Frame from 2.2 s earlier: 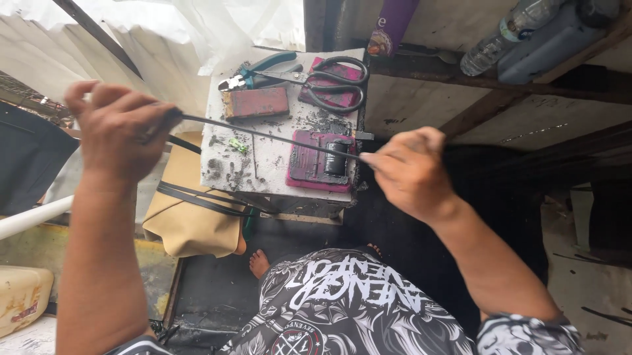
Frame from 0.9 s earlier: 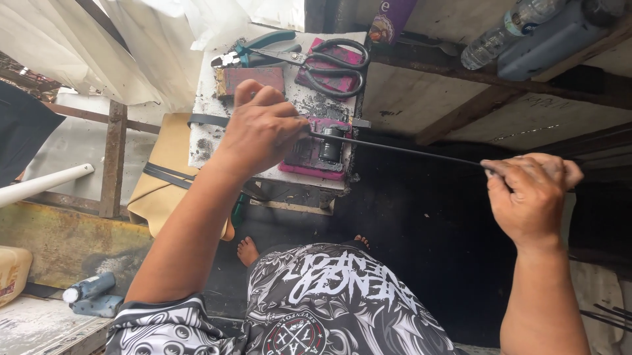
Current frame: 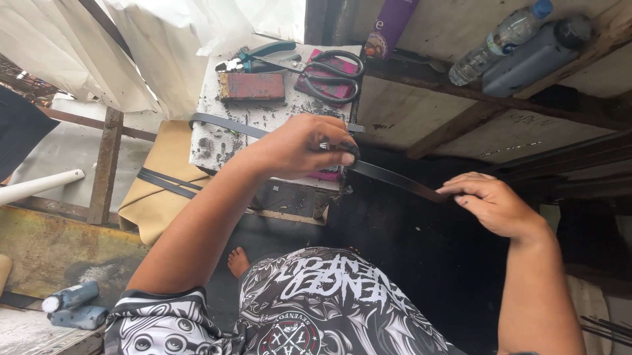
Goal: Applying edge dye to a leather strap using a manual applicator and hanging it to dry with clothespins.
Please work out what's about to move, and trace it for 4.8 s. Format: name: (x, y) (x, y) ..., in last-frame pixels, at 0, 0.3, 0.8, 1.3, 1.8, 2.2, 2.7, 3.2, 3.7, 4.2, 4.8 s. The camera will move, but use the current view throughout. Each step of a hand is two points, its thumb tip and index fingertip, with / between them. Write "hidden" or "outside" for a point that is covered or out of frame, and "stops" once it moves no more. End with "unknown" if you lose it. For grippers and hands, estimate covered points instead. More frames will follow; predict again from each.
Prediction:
long black leather strap: (363, 169) (375, 179) (276, 138) (256, 131) (318, 142) (371, 155) (363, 146) (247, 123) (301, 137) (384, 156) (403, 172)
left hand: (354, 161)/(350, 156) (366, 167)/(369, 164) (192, 126)/(193, 115) (177, 112)/(166, 115) (240, 120)/(236, 121) (301, 132)/(291, 136) (286, 117)/(282, 121) (154, 91)/(149, 112) (219, 113)/(218, 116) (310, 133)/(298, 137) (345, 152)/(342, 144)
right hand: (460, 197)/(441, 193) (408, 184)/(391, 176) (374, 152)/(356, 148) (348, 145)/(334, 140) (412, 160)/(399, 159) (471, 175)/(453, 175) (457, 172)/(445, 169) (343, 146)/(330, 143) (393, 158)/(380, 154) (477, 180)/(461, 178) (478, 198)/(466, 193)

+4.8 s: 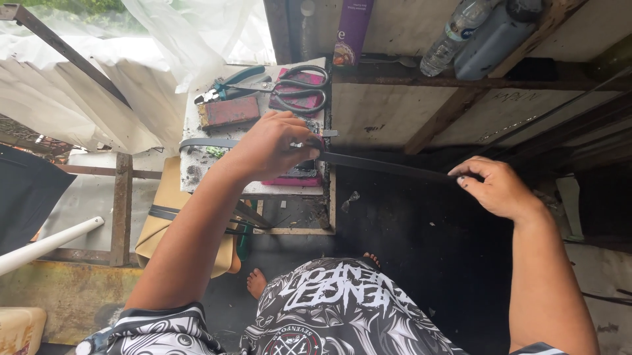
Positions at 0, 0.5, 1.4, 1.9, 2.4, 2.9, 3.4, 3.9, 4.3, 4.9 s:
long black leather strap: (380, 166) (366, 166) (284, 152) (304, 149) (310, 152) (299, 150) (275, 146) (272, 149) (314, 148) (387, 153)
left hand: (317, 155)/(314, 148) (346, 158)/(338, 159) (191, 163)/(188, 142) unknown
right hand: (462, 179)/(450, 176) (402, 167)/(385, 162) (344, 154)/(336, 151) (354, 152)/(344, 148) (354, 154)/(342, 151) (353, 152)/(341, 149) (335, 148)/(322, 146) (330, 146)/(315, 147) (375, 149)/(362, 149) (453, 155)/(439, 157)

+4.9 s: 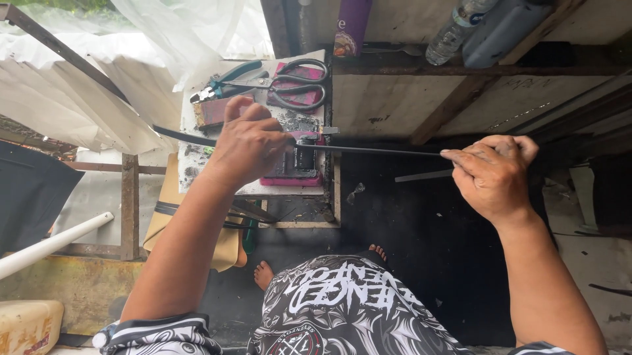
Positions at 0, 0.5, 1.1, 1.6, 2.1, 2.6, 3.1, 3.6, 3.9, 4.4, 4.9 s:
long black leather strap: (390, 152) (354, 144) (252, 146) (283, 148) (356, 150) (402, 149) (407, 160) (396, 164) (359, 156) (300, 145) (272, 146)
left hand: (288, 144)/(289, 145) (250, 131)/(247, 135) (146, 137)/(140, 155) (181, 146)/(182, 147) (254, 140)/(253, 144) (305, 145)/(298, 148) (327, 141)/(321, 137) (352, 154)/(345, 151) (288, 154)/(289, 137) (141, 146)/(139, 139) (123, 145)/(118, 146)
right hand: (460, 153)/(445, 156) (422, 151)/(404, 150) (317, 146)/(301, 145) (345, 148)/(330, 147) (424, 154)/(409, 153) (473, 153)/(456, 151) (458, 169)/(445, 164) (405, 160)/(390, 159) (380, 154)/(368, 150) (362, 147)/(347, 142) (335, 143)/(317, 145)

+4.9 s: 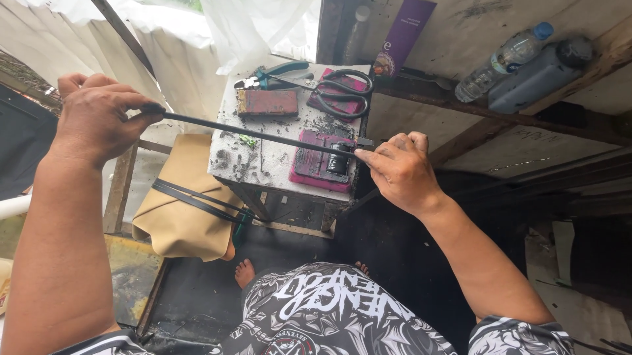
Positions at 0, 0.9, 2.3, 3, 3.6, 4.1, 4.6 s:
long black leather strap: (311, 146) (359, 158) (501, 198) (385, 161) (281, 140) (329, 150) (393, 166)
left hand: (163, 115)/(157, 115) (225, 127)/(218, 132) (361, 160)/(348, 157) (246, 114)/(238, 124) (131, 107)/(122, 116) (188, 124)/(187, 130) (257, 131)/(255, 133)
right hand: (373, 156)/(358, 154) (426, 167)/(410, 168) (567, 221)/(557, 215) (450, 180)/(438, 175) (347, 149)/(333, 147) (396, 158)/(380, 155) (460, 181)/(447, 179)

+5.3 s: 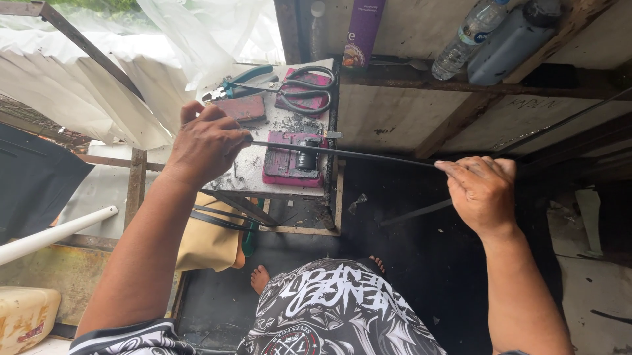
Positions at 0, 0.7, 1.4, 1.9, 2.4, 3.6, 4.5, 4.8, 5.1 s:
long black leather strap: (385, 159) (475, 176) (619, 228) (589, 201) (511, 197) outside outside outside outside
left hand: (249, 140)/(241, 146) (329, 154)/(316, 154) (373, 213)/(367, 219) (364, 232)/(363, 237) (339, 248)/(338, 250) outside unknown
right hand: (456, 165)/(438, 166) (550, 194)/(540, 184) outside outside (597, 251)/(587, 233) outside outside outside unknown

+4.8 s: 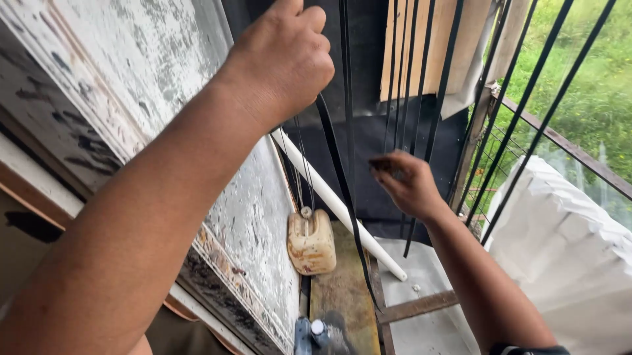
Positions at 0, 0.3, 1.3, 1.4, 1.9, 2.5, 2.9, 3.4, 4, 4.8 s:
long black leather strap: (341, 177) (341, 162) (288, 87) (287, 78) (278, 61) (283, 52) (282, 42) (292, 35) (290, 34) (288, 51)
left hand: (295, 61)/(298, 79) (320, 56)/(315, 69) outside outside outside outside outside outside outside outside
right hand: (374, 176)/(369, 165) (332, 90)/(335, 81) outside outside outside outside outside outside outside (285, 6)/(270, 6)

